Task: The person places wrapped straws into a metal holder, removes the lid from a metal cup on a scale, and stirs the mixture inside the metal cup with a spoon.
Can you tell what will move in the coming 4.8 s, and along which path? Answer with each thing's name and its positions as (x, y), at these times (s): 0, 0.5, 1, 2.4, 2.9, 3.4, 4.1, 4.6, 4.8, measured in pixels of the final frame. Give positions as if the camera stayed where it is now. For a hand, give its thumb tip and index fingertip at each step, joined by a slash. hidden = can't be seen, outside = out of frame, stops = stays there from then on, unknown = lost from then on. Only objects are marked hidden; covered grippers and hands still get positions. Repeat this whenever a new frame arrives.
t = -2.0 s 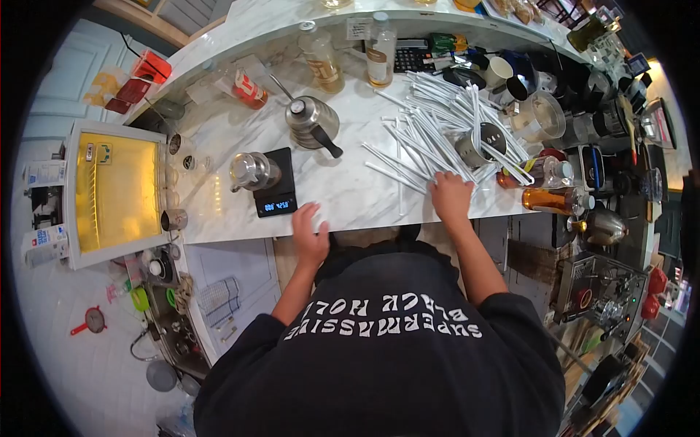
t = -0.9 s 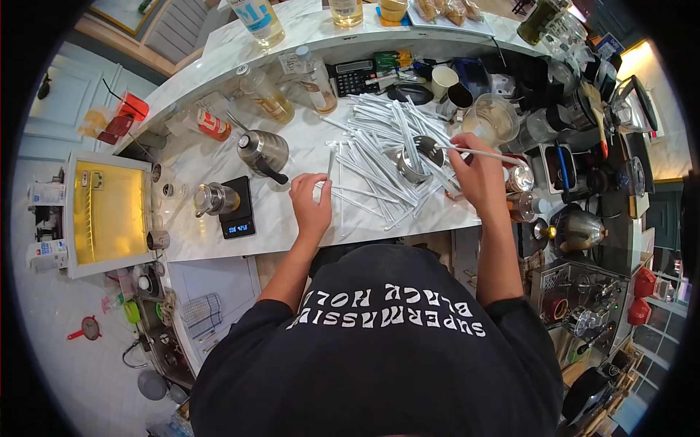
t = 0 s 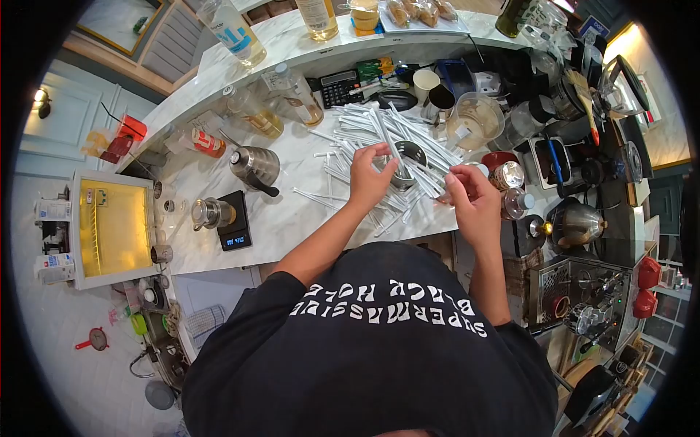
white wrapped straw: hidden (337, 210) (324, 205) (399, 145) (404, 130) (406, 137) hidden hidden hidden
left hand: (395, 161)/(387, 146) (323, 213)/(320, 199) (324, 210)/(330, 206) (401, 154)/(397, 144) (342, 179)/(331, 168) (321, 198)/(314, 190) (331, 192)/(325, 181) (392, 135)/(381, 130) (395, 131)/(387, 129)
right hand: (447, 178)/(450, 171) (391, 214)/(391, 202) (364, 207)/(365, 206) (472, 177)/(483, 164) (452, 183)/(456, 171) (401, 100)/(417, 92) (397, 133)/(397, 120) (429, 218)/(437, 210) (411, 194)/(425, 179)

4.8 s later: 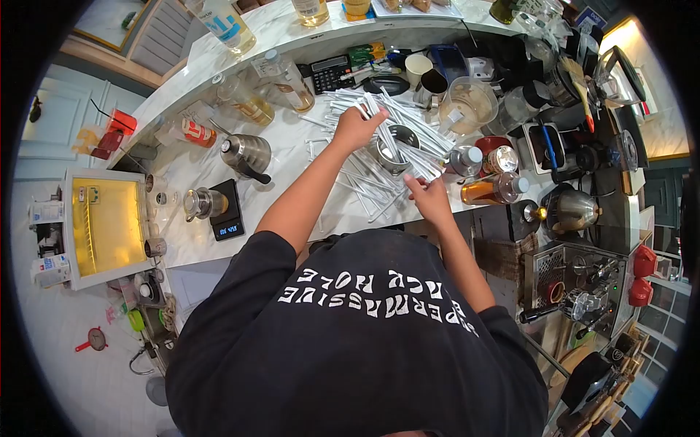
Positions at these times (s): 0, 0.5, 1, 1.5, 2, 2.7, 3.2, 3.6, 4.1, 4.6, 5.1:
bunch of white wrapped straws: (382, 127) (368, 132) (376, 165) (401, 162) stops
white wrapped straw: hidden hidden hidden hidden (331, 181) (312, 171) (363, 135) hidden hidden hidden hidden
white wrapped straw: hidden hidden hidden hidden hidden (397, 199) (417, 169) hidden hidden hidden hidden
white wrapped straw: hidden hidden hidden hidden hidden hidden hidden hidden (355, 197) (335, 187) (283, 132)
white wrapped straw: hidden hidden hidden hidden hidden hidden hidden hidden hidden (388, 200) (422, 186)
left hand: (387, 114)/(379, 114) (381, 129)/(376, 126) (387, 165)/(384, 161) (380, 191)/(375, 154) (337, 199)/(343, 186) (310, 172)/(308, 164) (372, 143)/(371, 135) (376, 152)/(379, 134) (347, 199)/(354, 188) (342, 193)/(346, 190) (281, 133)/(276, 129)
right hand: (404, 178)/(418, 163) (411, 148)/(411, 151) (413, 160)/(415, 156) (407, 197)/(423, 171) (383, 195)/(387, 190) (425, 228)/(427, 221) (427, 182)/(433, 168) (440, 196)/(450, 183) (402, 201)/(406, 192) (397, 197)/(401, 194) (455, 217)/(458, 210)

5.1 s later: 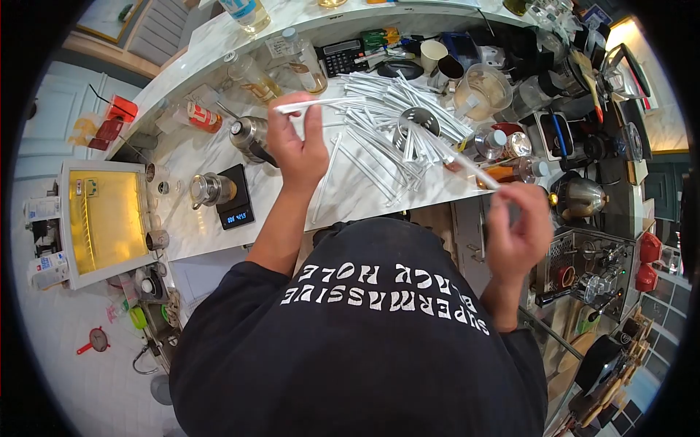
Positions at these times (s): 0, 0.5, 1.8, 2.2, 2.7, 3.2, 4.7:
perforated metal straw holder: (417, 131) (417, 131) (417, 131) (417, 131) (417, 131) (417, 131) (291, 158)
bunch of white wrapped straws: (420, 144) (420, 144) (420, 144) (424, 142) (421, 144) (421, 143) (309, 146)
white wrapped straw: (317, 104) (393, 120) hidden hidden hidden hidden hidden
white wrapped straw: (465, 163) (443, 146) hidden hidden hidden hidden hidden
left hand: (314, 105)/(308, 101) (397, 122)/(398, 110) (388, 154)/(401, 129) (405, 149)/(427, 136) (395, 154)/(414, 138) (394, 157)/(401, 132) (304, 171)/(297, 168)
right hand: (495, 194)/(501, 186) (450, 160)/(462, 145) (448, 171)/(454, 151) (437, 161)/(435, 137) (440, 160)/(437, 143) (446, 169)/(448, 150) (366, 181)/(366, 164)

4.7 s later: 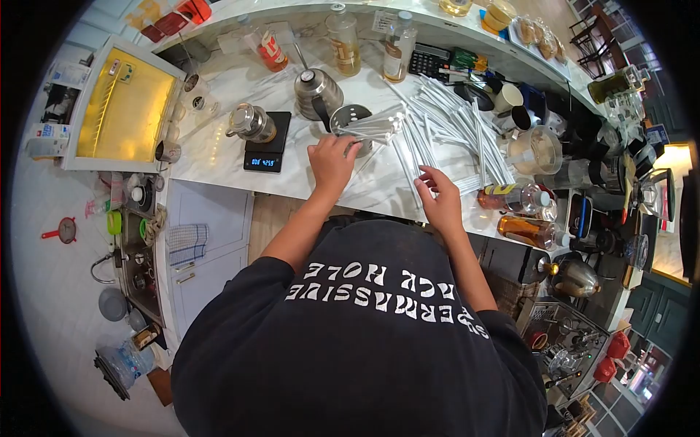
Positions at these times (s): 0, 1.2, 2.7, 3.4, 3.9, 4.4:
perforated metal straw holder: (351, 129) (354, 128) (360, 133) (365, 137) stops
bunch of white wrapped straws: (374, 126) (383, 123) (383, 124) (369, 113) (380, 109) (375, 107)
left hand: (358, 147)/(353, 141) (329, 144)/(326, 127) (355, 125)/(355, 114) (324, 131)/(320, 121) (327, 130)/(324, 121) (336, 139)/(335, 126)
right hand: (416, 182)/(421, 168) (379, 124)/(382, 121) (396, 140)/(432, 120) (359, 101)/(366, 90) (369, 98)/(374, 93) (363, 104)/(374, 93)

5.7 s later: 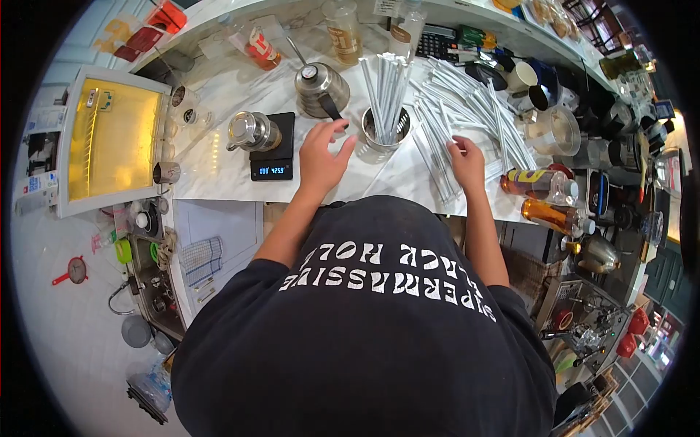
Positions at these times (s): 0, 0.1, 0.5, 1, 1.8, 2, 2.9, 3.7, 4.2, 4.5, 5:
white wrapped straw: hidden (378, 179) (405, 143) (412, 154) (368, 89) hidden hidden hidden hidden hidden hidden
white wrapped straw: hidden hidden (435, 140) (440, 127) (403, 89) hidden hidden hidden hidden hidden hidden
white wrapped straw: hidden hidden hidden hidden hidden hidden hidden (552, 130) (511, 101) (436, 70) (404, 88)
white wrapped straw: hidden hidden hidden hidden hidden (433, 166) (433, 166) (452, 158) (377, 98) (352, 81) (373, 92)
left hand: (355, 140)/(347, 124) (363, 156)/(357, 140) (392, 171)/(387, 162) (400, 172)/(396, 168) (362, 113)/(353, 103) (351, 141)/(345, 130) (400, 177)/(397, 165) (450, 167)/(453, 164) (383, 108)/(379, 105) (357, 91)/(352, 88) (372, 142)/(354, 127)
right hand: (448, 143)/(451, 138) (447, 156)/(452, 152) (438, 159)/(444, 158) (451, 150)/(452, 147) (421, 107)/(428, 95) (437, 146)/(443, 136) (465, 160)/(468, 142) (535, 140)/(537, 131) (490, 117)/(494, 110) (419, 100)/(422, 91) (469, 148)/(471, 137)

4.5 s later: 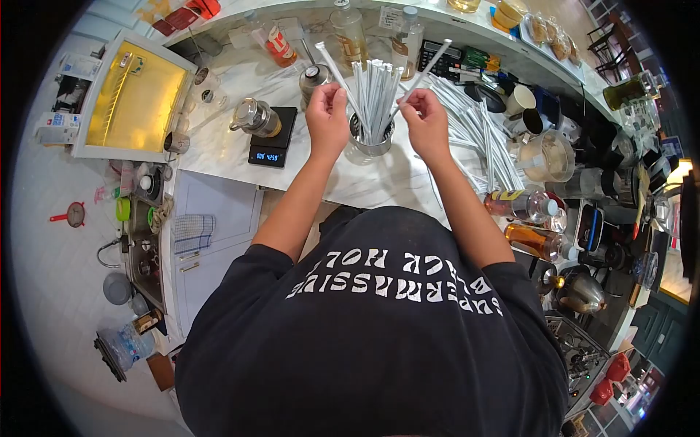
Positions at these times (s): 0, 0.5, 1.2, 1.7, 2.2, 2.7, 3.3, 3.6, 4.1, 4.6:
white wrapped straw: (421, 79) (390, 94) hidden hidden hidden hidden hidden hidden hidden hidden
white wrapped straw: (340, 81) (361, 95) hidden hidden hidden hidden hidden hidden hidden hidden
white wrapped straw: hidden (436, 162) (445, 160) (470, 144) (475, 141) (439, 85) hidden hidden hidden hidden
white wrapped straw: hidden hidden (429, 161) (424, 167) (431, 153) (333, 80) (346, 96) stops
white wrapped straw: hidden hidden hidden hidden hidden hidden (426, 152) (426, 152) (420, 152) (414, 161)
left hand: (342, 89)/(340, 87) (353, 139)/(341, 124) (422, 167)/(424, 156) (418, 175)/(425, 179) (430, 149)/(432, 142) (339, 88)/(336, 82) (369, 144)/(365, 130) (422, 168)/(420, 163) (425, 161)/(407, 156) (415, 163)/(407, 164)
right hand: (400, 104)/(404, 97) (452, 160)/(455, 150) (450, 167)/(454, 164) (476, 153)/(479, 148) (484, 144)/(490, 141) (430, 91)/(438, 86) (446, 157)/(452, 152) (444, 167)/(448, 154) (449, 169)/(451, 156) (448, 170)/(455, 150)

